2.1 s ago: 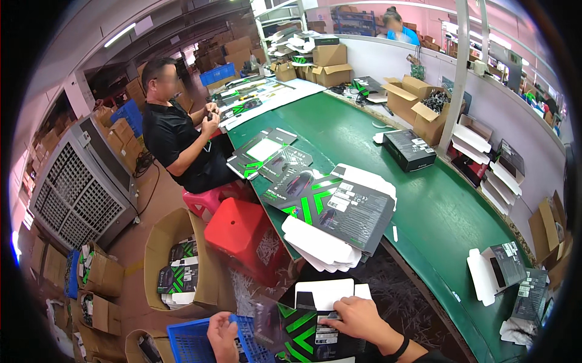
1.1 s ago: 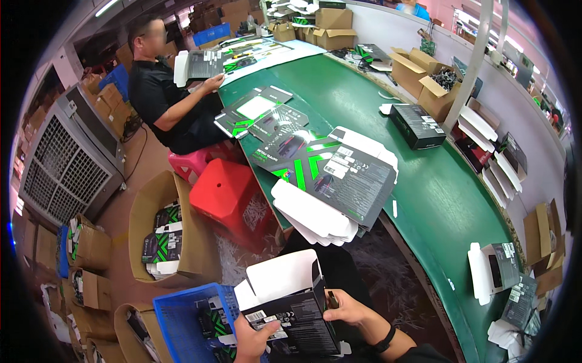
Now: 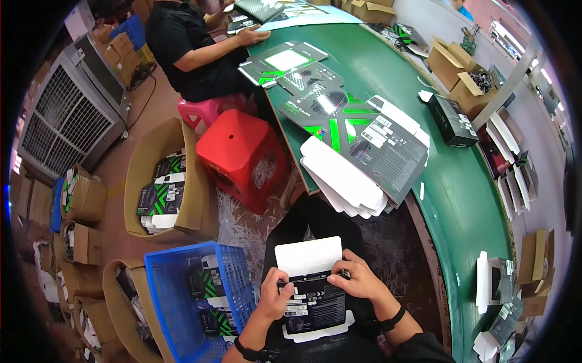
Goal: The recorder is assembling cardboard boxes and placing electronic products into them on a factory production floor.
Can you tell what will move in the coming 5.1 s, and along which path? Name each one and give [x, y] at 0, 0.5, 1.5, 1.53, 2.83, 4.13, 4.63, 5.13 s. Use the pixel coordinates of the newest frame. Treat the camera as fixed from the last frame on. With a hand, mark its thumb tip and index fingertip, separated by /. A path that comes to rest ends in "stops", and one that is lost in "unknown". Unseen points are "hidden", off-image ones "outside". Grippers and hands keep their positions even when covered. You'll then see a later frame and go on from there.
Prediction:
black and green mouse box: [312, 292] [314, 300] [315, 305] [316, 305] [314, 306] [506, 271] stops
black and green mouse box: [361, 145] [361, 145] [361, 145] [361, 145] [361, 145] [358, 147] [349, 143] [345, 184]
left hand: [291, 285]/[286, 278] [286, 278]/[278, 265] [288, 285]/[290, 282] [288, 285]/[290, 283] [290, 287]/[295, 287] [363, 138]/[347, 97] [353, 132]/[339, 94] [301, 184]/[272, 162]
right hand: [329, 280]/[333, 271] [328, 271]/[330, 263] [335, 269]/[326, 269] [335, 270]/[326, 270] [333, 287]/[329, 281] [400, 293]/[418, 274] [400, 279]/[407, 278] [376, 308]/[384, 299]

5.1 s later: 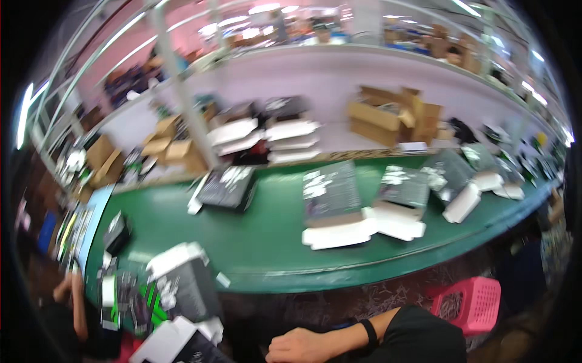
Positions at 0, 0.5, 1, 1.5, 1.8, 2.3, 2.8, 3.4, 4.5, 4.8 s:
black and green mouse box: [182, 345] outside outside outside outside outside stops
right hand: outside outside outside [254, 357]/[256, 350] outside outside outside outside outside/[234, 359] outside/[238, 358]

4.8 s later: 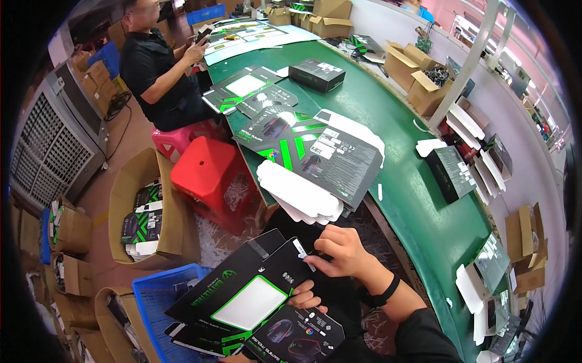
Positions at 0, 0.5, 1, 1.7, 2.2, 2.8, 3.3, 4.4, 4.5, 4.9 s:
black and green mouse box: [257, 301] [256, 300] [252, 299] [203, 299] [290, 289] [292, 297] [285, 276] [288, 284] [289, 285] [282, 278]
left hand: [294, 288]/[293, 293] [291, 289]/[293, 294] [294, 287]/[295, 294] [201, 270]/[205, 269] [259, 269]/[255, 257] [277, 290]/[267, 265] [298, 303]/[266, 268] [266, 299]/[265, 280] [267, 298]/[270, 283] [267, 284]/[249, 264]
right hand: [308, 257]/[320, 248] [301, 260]/[310, 251] [305, 258]/[315, 248] [321, 259]/[326, 249] [337, 270]/[339, 246] [303, 295]/[314, 279] [291, 296]/[301, 278] [310, 279]/[313, 270] [313, 276]/[325, 256] [304, 281]/[309, 246]

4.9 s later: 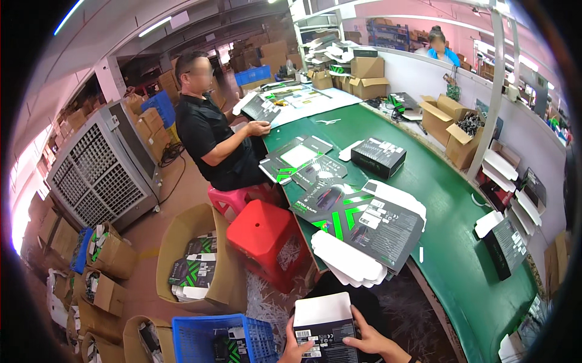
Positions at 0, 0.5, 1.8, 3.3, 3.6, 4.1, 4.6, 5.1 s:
black and green mouse box: [325, 334] [331, 344] [334, 349] [340, 347] [483, 281] [505, 269] stops
black and green mouse box: [364, 222] [364, 222] [364, 222] [364, 222] [364, 222] [366, 224] [361, 216] [336, 348]
left hand: [309, 338]/[295, 319] [310, 328]/[302, 319] [315, 335]/[314, 332] [308, 335]/[305, 329] [333, 280]/[324, 260] [374, 223]/[353, 188] [356, 201]/[340, 175] [333, 335]/[337, 317]
right hand: [345, 337]/[353, 306] [346, 326]/[351, 317] [348, 316]/[343, 318] [363, 356]/[380, 313] [500, 287]/[514, 261] [419, 339]/[425, 333] [402, 337]/[419, 328] [365, 350]/[380, 345]

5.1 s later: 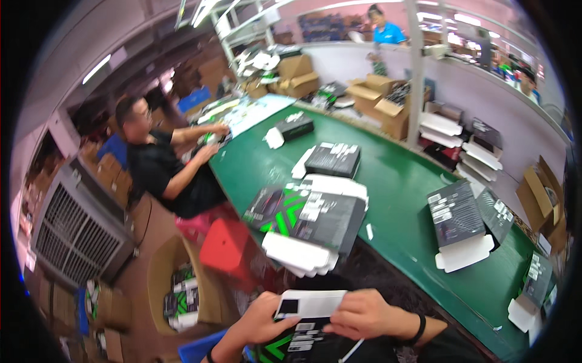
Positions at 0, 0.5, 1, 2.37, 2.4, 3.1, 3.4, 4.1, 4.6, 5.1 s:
black and green mouse box: [305, 331] [320, 343] [314, 341] [276, 343] [276, 342] [282, 337] [289, 333] [286, 337] [277, 331] [279, 336]
left hand: [298, 320]/[297, 304] [321, 323]/[316, 308] [326, 317]/[319, 301] [277, 321]/[280, 322] [280, 321]/[282, 322] [311, 325]/[312, 325] [317, 324]/[316, 325] stops
right hand: [328, 327]/[338, 320] [313, 311]/[318, 306] [316, 309]/[320, 302] [295, 287]/[301, 282] [297, 286]/[302, 280] [289, 287]/[300, 275] [288, 302]/[299, 295] [297, 291]/[308, 282] [313, 291]/[321, 284] [311, 285]/[315, 278]

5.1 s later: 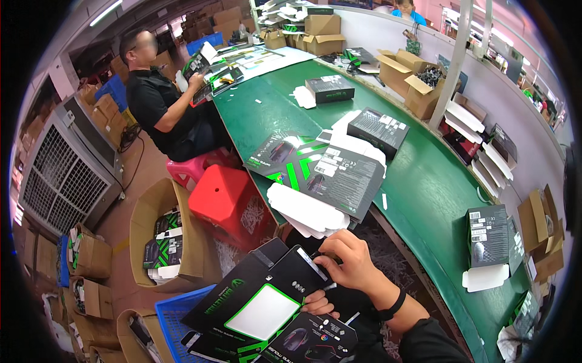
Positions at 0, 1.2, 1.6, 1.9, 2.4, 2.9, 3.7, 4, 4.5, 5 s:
black and green mouse box: [270, 310] [272, 312] [259, 312] [246, 294] [298, 305] [294, 288] [293, 292] [302, 295] [303, 292] [311, 301]
left hand: [314, 300]/[315, 305] [305, 297]/[307, 305] [267, 285]/[272, 290] [210, 270]/[222, 272] [273, 282]/[274, 279] [297, 313]/[286, 292] [276, 308]/[278, 305] [276, 305]/[285, 301] [282, 300]/[291, 294] [299, 302]/[293, 298]
right hand: [318, 258]/[325, 250] [318, 271]/[331, 265] [317, 282]/[326, 280] [339, 269]/[352, 259] [298, 298]/[308, 283] [294, 309]/[307, 299] [324, 302]/[314, 289] [329, 300]/[329, 288] [331, 288]/[330, 270] [329, 288]/[324, 276]

